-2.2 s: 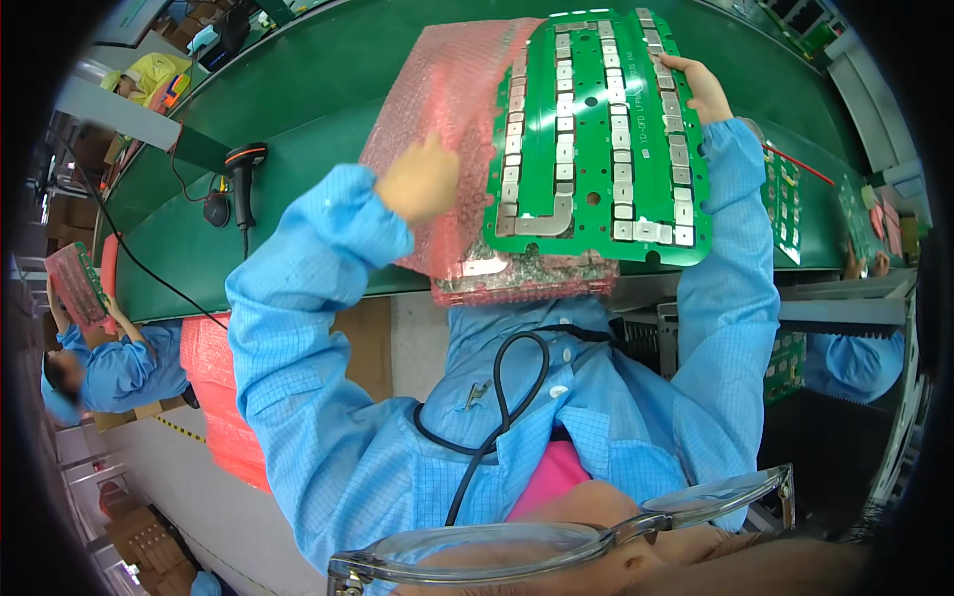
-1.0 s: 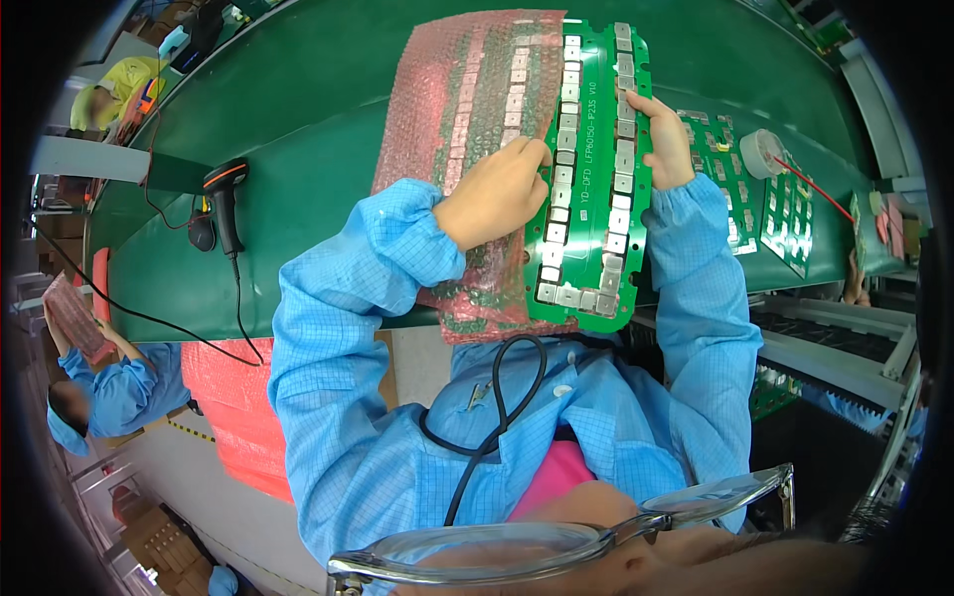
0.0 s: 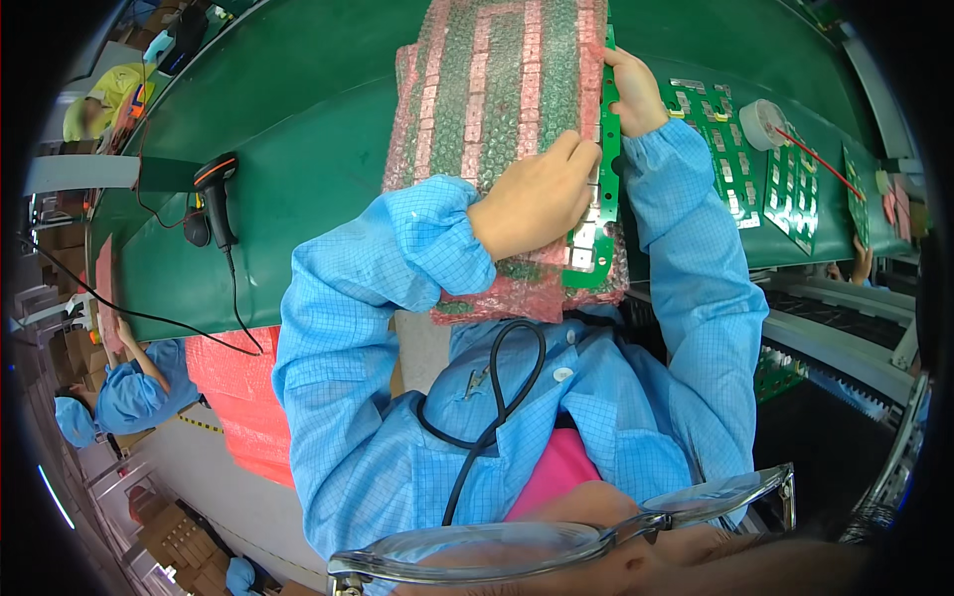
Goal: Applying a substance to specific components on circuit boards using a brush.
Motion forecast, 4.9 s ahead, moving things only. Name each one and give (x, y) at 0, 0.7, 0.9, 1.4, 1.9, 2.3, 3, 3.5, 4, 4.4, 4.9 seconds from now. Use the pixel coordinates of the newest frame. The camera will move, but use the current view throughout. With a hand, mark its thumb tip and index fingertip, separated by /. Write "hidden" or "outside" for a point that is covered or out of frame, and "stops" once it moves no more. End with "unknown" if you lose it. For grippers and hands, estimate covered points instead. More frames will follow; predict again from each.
large green circuit board: (510, 131) (485, 150) (475, 134) (470, 45) (460, 110) (472, 73) (469, 173) (502, 143) (514, 169) (519, 172) (504, 169)
pink bubble wrap bag: (499, 134) (485, 150) (475, 134) (470, 45) (460, 110) (472, 73) (469, 173) (502, 143) (514, 169) (519, 172) (504, 169)
stack of bubble-wrapped circuit boards: (522, 305) (522, 305) (522, 305) (522, 305) (522, 305) (522, 305) (522, 305) (522, 305) (494, 195) (497, 198) (514, 189)
left hand: (584, 184)/(588, 163) (379, 64)/(369, 58) (348, 73)/(356, 77) (207, 42)/(235, 23) unknown
right hand: (592, 42)/(579, 37) (566, 85)/(558, 83) (577, 57)/(566, 52) (756, 3)/outside unknown

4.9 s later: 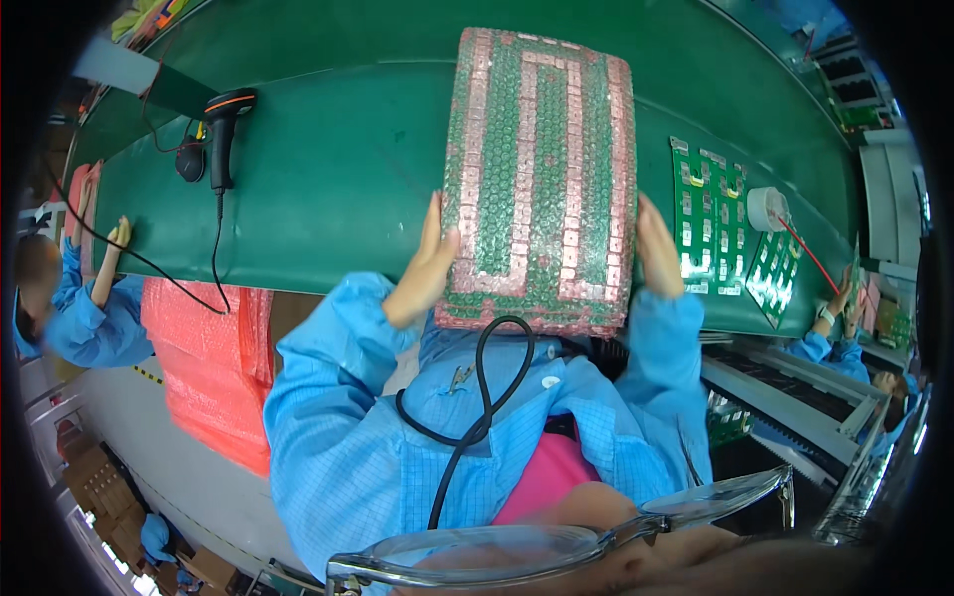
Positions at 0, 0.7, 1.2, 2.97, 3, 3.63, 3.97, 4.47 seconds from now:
large green circuit board: (541, 176) (434, 214) (140, 380) hidden hidden hidden hidden hidden
pink bubble wrap bag: (541, 176) (434, 214) (140, 380) hidden hidden hidden hidden hidden
stack of bubble-wrapped circuit boards: (540, 197) (440, 220) (144, 368) hidden hidden hidden hidden hidden
bundle of pink bubble wrap bags: (209, 365) (209, 365) (209, 365) (217, 357) (217, 358) (168, 411) (184, 375) (515, 54)
left hand: (455, 225)/(439, 193) (371, 314)/(347, 263) (278, 342)/(262, 312) (236, 342)/(212, 322) (231, 345)/(210, 323) (153, 487)/(132, 479) unknown
right hand: (646, 214)/(636, 199) (568, 297)/(573, 261) (556, 286)/(546, 268) (548, 277)/(538, 268) (547, 278)/(538, 269) (526, 283)/(518, 275) (411, 425)/(378, 398) (731, 34)/outside

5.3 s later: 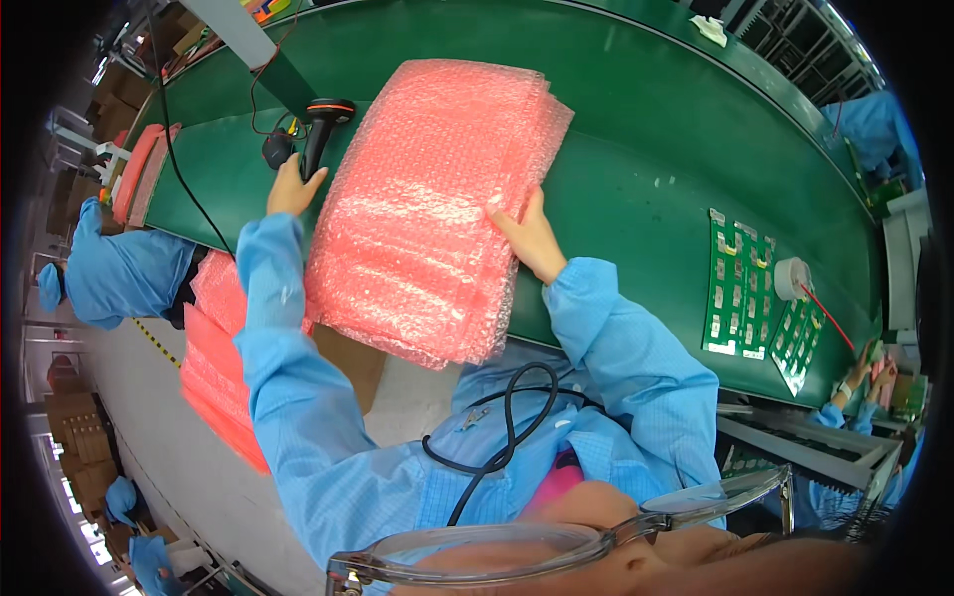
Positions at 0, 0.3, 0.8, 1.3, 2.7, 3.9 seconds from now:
bundle of pink bubble wrap bags: (432, 209) (429, 193) (431, 182) stops
black and orange barcode scanner: (319, 134) (303, 117) (306, 151) (366, 148) stops
small green circuit board with metal tabs: (739, 283) (739, 283) (739, 283) (727, 282) (608, 201) (622, 228)
small round whitish container: (792, 279) (792, 279) (792, 279) (792, 279) (787, 275) (739, 272)
red-handled brush: (827, 316) (827, 316) (827, 316) (827, 316) (827, 316) (796, 295)
left hand: (316, 167)/(294, 149) (300, 145)/(277, 147) (297, 189)/(276, 177) (609, 235)/(607, 197) (573, 166)/(589, 168) (580, 185)/(602, 189)
right hand: (489, 207)/(524, 180) (460, 202)/(493, 176) (429, 253)/(449, 205) (760, 324)/(770, 328) (779, 266)/(811, 300) (789, 282)/(783, 278)

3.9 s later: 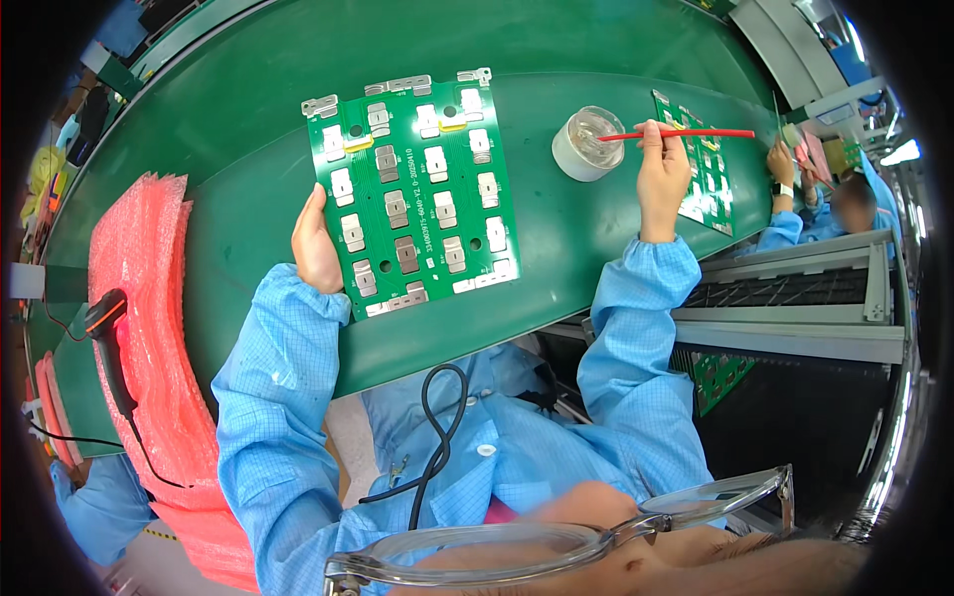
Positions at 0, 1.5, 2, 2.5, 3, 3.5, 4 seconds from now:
red-handled brush: (671, 134) (704, 146) (709, 147) (707, 145) (709, 153) (695, 161) (697, 172)
right hand: (651, 124)/(640, 124) (672, 131)/(668, 131) (667, 133)/(664, 134) (662, 135)/(659, 135) (667, 138)/(663, 136) (662, 147)/(653, 143) (660, 161)/(651, 152)

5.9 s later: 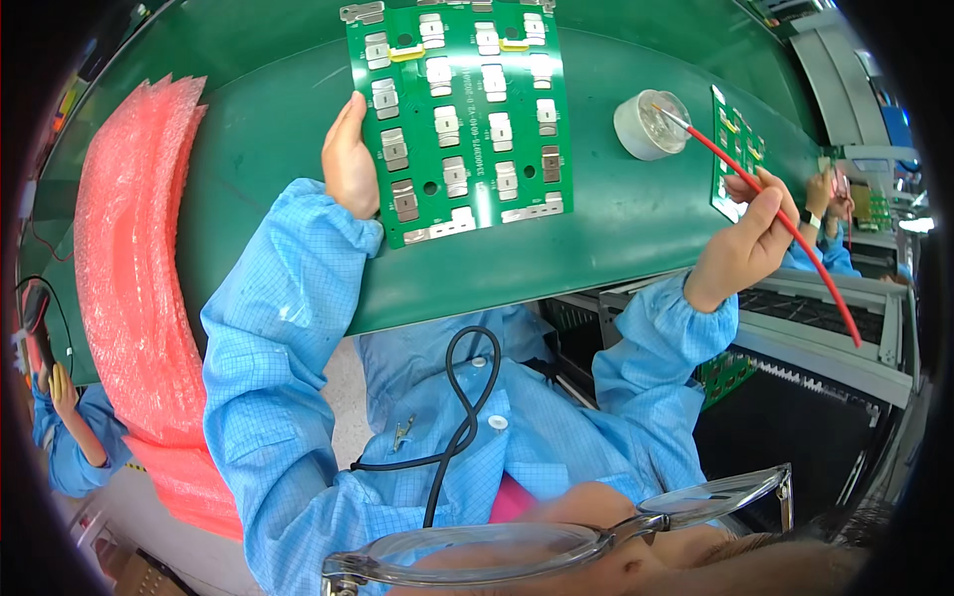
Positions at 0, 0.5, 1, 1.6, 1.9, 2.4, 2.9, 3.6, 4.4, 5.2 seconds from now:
small green circuit board with metal tabs: (464, 116) (459, 75) stops
red-handled brush: (772, 204) (556, 150) (515, 151) (510, 151) (512, 158) (511, 153) (505, 172) (502, 190) (508, 207) (517, 162)
left hand: (358, 97)/(389, 86) (354, 69)/(392, 59) (353, 76)/(399, 65) stops
right hand: (768, 185)/(756, 166) (524, 129)/(527, 104) (467, 143)/(475, 118) (461, 144)/(465, 115) (462, 148)/(468, 121) (460, 144)/(467, 118) (455, 156)/(461, 133) (458, 176)/(464, 155) (464, 200)/(475, 175) (470, 149)/(475, 125)

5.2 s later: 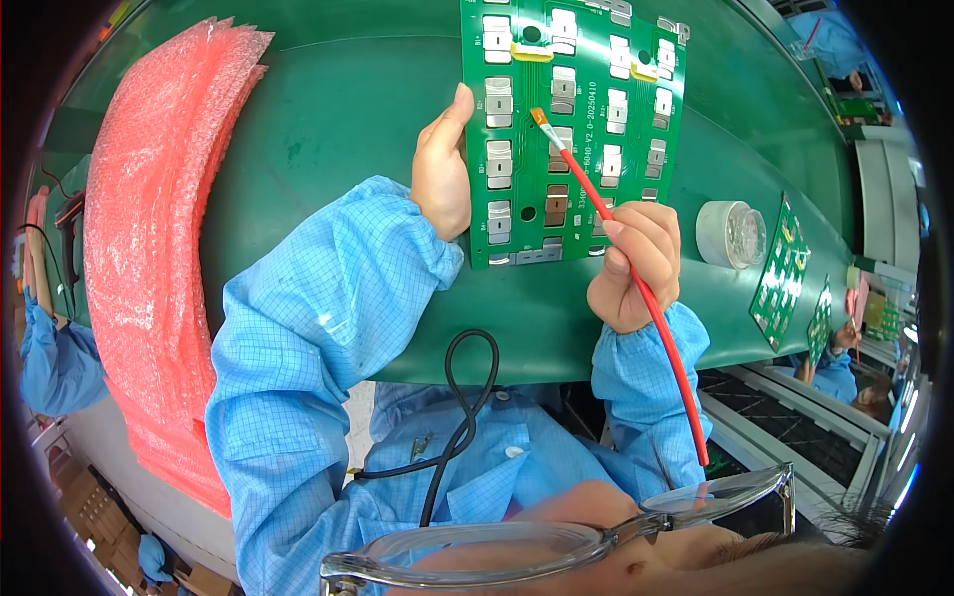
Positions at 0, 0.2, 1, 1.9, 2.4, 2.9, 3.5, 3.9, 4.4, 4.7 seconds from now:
small green circuit board with metal tabs: (577, 125) (576, 126) (578, 130) (555, 84) (555, 86) (556, 87) stops
red-handled brush: (638, 277) (640, 288) (638, 315) (609, 260) (613, 289) (617, 311) (612, 296) (598, 288) (596, 295) (596, 305)
left hand: (459, 90)/(513, 93) (458, 88)/(512, 92) (456, 92)/(512, 95) (433, 44)/(483, 44) stops
right hand: (592, 241)/(610, 223) (602, 254)/(612, 229) (606, 300)/(614, 271) (570, 229)/(584, 205) (574, 247)/(584, 230) (574, 266)/(584, 250) (580, 278)/(594, 254) (553, 258)/(572, 233) (547, 260)/(563, 239) (550, 270)/(562, 248)

